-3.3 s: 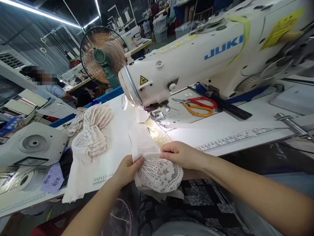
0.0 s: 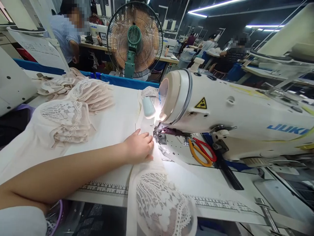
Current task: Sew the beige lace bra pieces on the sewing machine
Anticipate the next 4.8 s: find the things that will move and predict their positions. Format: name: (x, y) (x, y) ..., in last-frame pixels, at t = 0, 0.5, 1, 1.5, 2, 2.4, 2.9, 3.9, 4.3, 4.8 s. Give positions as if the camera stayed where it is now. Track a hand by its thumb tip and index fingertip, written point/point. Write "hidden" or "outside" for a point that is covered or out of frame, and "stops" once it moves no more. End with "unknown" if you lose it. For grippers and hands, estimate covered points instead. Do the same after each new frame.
beige lace bra piece: (156, 193) (150, 182) (141, 174) (140, 170) (139, 165) (137, 164) (134, 171) (135, 170) (136, 164) (134, 157)
left hand: (152, 157)/(153, 142) (156, 162)/(151, 154) (158, 152)/(149, 151) (158, 159)/(156, 147) (155, 157)/(149, 146) (150, 159)/(151, 140) (142, 156)/(149, 158) (152, 157)/(152, 157) (151, 151)/(157, 150) (148, 142)/(154, 143)

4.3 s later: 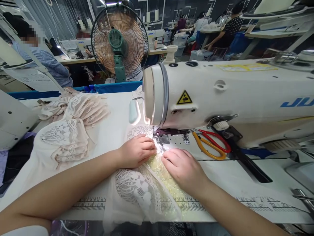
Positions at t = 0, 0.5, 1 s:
beige lace bra piece: (138, 174) (136, 166) (136, 160)
left hand: (152, 156)/(158, 154) (148, 147)/(155, 146) (144, 137)/(151, 137)

